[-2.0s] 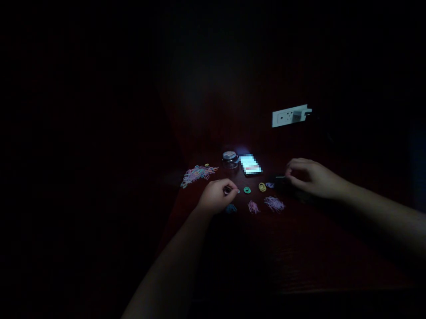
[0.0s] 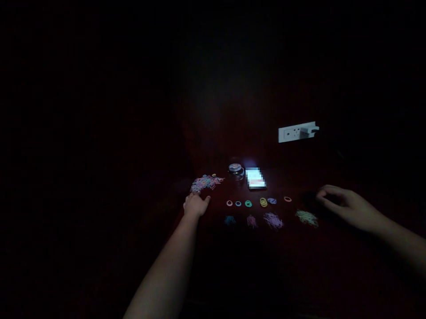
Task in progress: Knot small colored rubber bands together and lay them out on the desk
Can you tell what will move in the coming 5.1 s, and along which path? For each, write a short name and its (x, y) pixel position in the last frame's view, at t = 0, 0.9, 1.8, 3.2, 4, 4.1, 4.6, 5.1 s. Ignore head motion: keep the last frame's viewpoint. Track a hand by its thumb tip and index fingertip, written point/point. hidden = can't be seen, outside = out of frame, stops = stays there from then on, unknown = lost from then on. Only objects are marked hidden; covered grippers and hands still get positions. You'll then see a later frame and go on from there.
left hand: (209, 196)/(201, 194) (200, 197)/(199, 192) (201, 196)/(204, 196) (203, 192)/(202, 196) (203, 196)/(203, 194) (204, 195)/(203, 195) (202, 190)/(204, 191) (220, 189)/(219, 189)
right hand: (315, 198)/(319, 203) (315, 196)/(319, 201) (315, 196)/(320, 201) (316, 195)/(321, 199) (317, 195)/(321, 199) (316, 195)/(321, 200) (316, 195)/(320, 199) (286, 204)/(287, 202)

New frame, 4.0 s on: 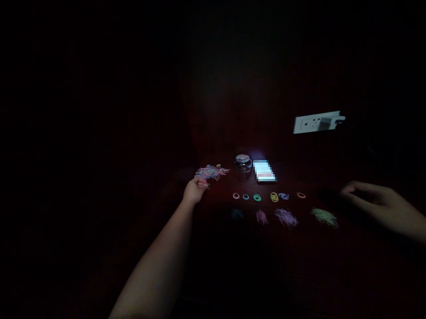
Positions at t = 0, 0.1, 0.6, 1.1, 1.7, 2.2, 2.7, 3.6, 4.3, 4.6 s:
left hand: (206, 187)/(206, 184) (208, 186)/(206, 185) (206, 180)/(208, 181) (227, 180)/(226, 180) (262, 202)/(260, 201) (263, 201)/(264, 200) (263, 203)/(263, 202) (262, 205)/(261, 206) stops
right hand: (341, 193)/(341, 198) (340, 193)/(341, 199) (340, 193)/(340, 198) (307, 200)/(307, 199) (266, 205)/(264, 203) (269, 203)/(269, 204) (270, 204)/(269, 206) (270, 206)/(262, 202) (269, 202)/(263, 196) (269, 202)/(267, 203)

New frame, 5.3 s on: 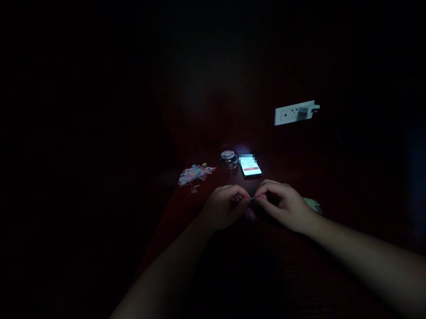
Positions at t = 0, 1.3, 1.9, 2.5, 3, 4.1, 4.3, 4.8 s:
small light green rubber band: (252, 198) (253, 200) (253, 200) (253, 201) (302, 182) (307, 195) (302, 199) hidden
left hand: (249, 199)/(249, 201) (247, 201)/(247, 203) (247, 200)/(246, 203) (248, 200)/(246, 203) (237, 196)/(237, 199) (198, 193)/(198, 187) (196, 193)/(197, 190) (197, 192)/(198, 192)
right hand: (257, 199)/(256, 201) (259, 200)/(259, 203) (260, 200)/(262, 204) (260, 203)/(263, 207) (306, 181)/(310, 183) (310, 198)/(308, 198) (309, 207)/(300, 200) (306, 204)/(307, 204)

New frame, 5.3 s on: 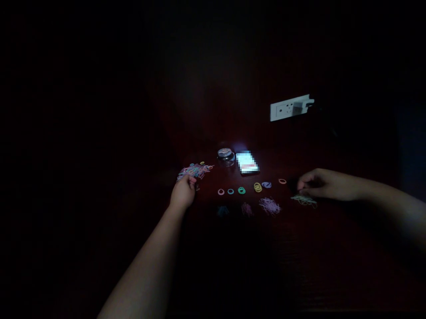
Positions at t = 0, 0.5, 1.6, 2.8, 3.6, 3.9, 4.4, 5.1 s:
left hand: (193, 183)/(195, 183) (196, 181)/(196, 180) (206, 181)/(203, 181) (210, 183)/(207, 181) (245, 201)/(236, 189) (248, 206)/(236, 193) (246, 205)/(235, 193) (244, 201)/(240, 192)
right hand: (298, 194)/(301, 197) (295, 188)/(303, 195) (294, 185)/(301, 193) (293, 185)/(302, 193) (246, 198)/(237, 192) (248, 201)/(245, 202) (251, 203)/(250, 205) (250, 198)/(249, 201)

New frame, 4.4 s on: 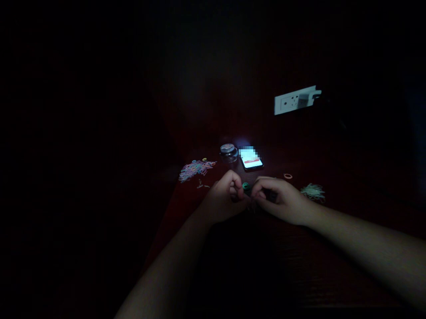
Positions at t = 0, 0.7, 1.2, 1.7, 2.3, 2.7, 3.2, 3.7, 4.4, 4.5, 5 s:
small light green rubber band: (250, 198) (252, 195) (253, 196) (252, 195) (252, 194) (251, 194) (252, 195) (294, 170) (309, 187) (308, 187) hidden
left hand: (251, 202)/(240, 190) (250, 198)/(245, 188) (249, 198)/(242, 192) (249, 200)/(241, 194) (249, 199)/(240, 193) (248, 199)/(240, 195) (249, 201)/(242, 196) (241, 197)/(234, 195) (200, 186)/(200, 183) (200, 186)/(200, 185) (197, 182)/(196, 185)
right hand: (256, 199)/(256, 202) (255, 194)/(255, 197) (256, 199)/(255, 199) (255, 194)/(256, 200) (256, 192)/(255, 196) (256, 195)/(251, 191) (256, 194)/(254, 195) (296, 168)/(297, 170) (310, 184)/(310, 186) (311, 185)/(311, 187) (310, 188)/(309, 189)

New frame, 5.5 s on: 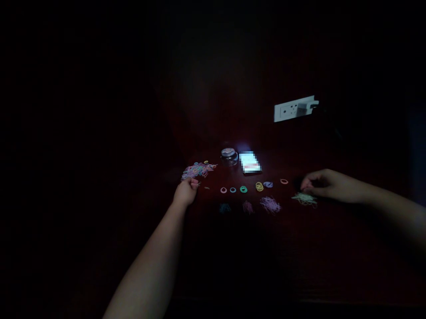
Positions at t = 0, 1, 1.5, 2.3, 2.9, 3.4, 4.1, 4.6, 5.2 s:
left hand: (196, 186)/(197, 184) (196, 184)/(196, 185) (268, 179)/(263, 179) (265, 187)/(263, 185) (267, 190)/(265, 183) (265, 188)/(265, 189) stops
right hand: (302, 192)/(304, 195) (301, 172)/(300, 170) (269, 184)/(262, 178) (274, 185)/(274, 189) stops

